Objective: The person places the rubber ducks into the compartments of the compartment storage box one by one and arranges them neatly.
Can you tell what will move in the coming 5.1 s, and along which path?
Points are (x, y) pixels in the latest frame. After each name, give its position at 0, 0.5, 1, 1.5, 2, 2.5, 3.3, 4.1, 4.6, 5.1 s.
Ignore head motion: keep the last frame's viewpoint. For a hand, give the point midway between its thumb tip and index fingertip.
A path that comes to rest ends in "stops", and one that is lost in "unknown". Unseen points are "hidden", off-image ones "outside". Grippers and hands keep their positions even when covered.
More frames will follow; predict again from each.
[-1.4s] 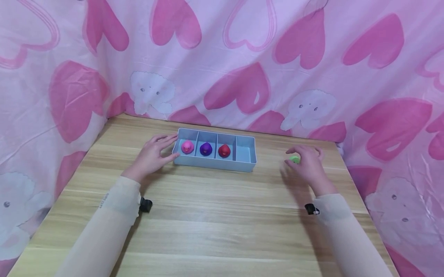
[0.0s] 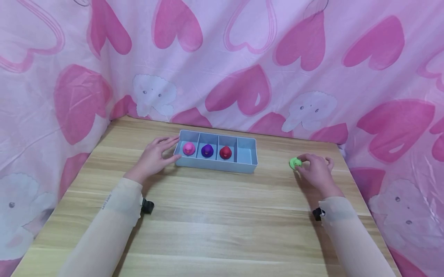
green rubber duck: (295, 163) (296, 163) (295, 162) (289, 157) (279, 152) (270, 148) (250, 145) (244, 149) (243, 151) (243, 153)
right hand: (299, 163) (300, 164) (300, 162) (293, 157) (283, 151) (274, 148) (254, 145) (246, 149) (243, 151) (243, 153)

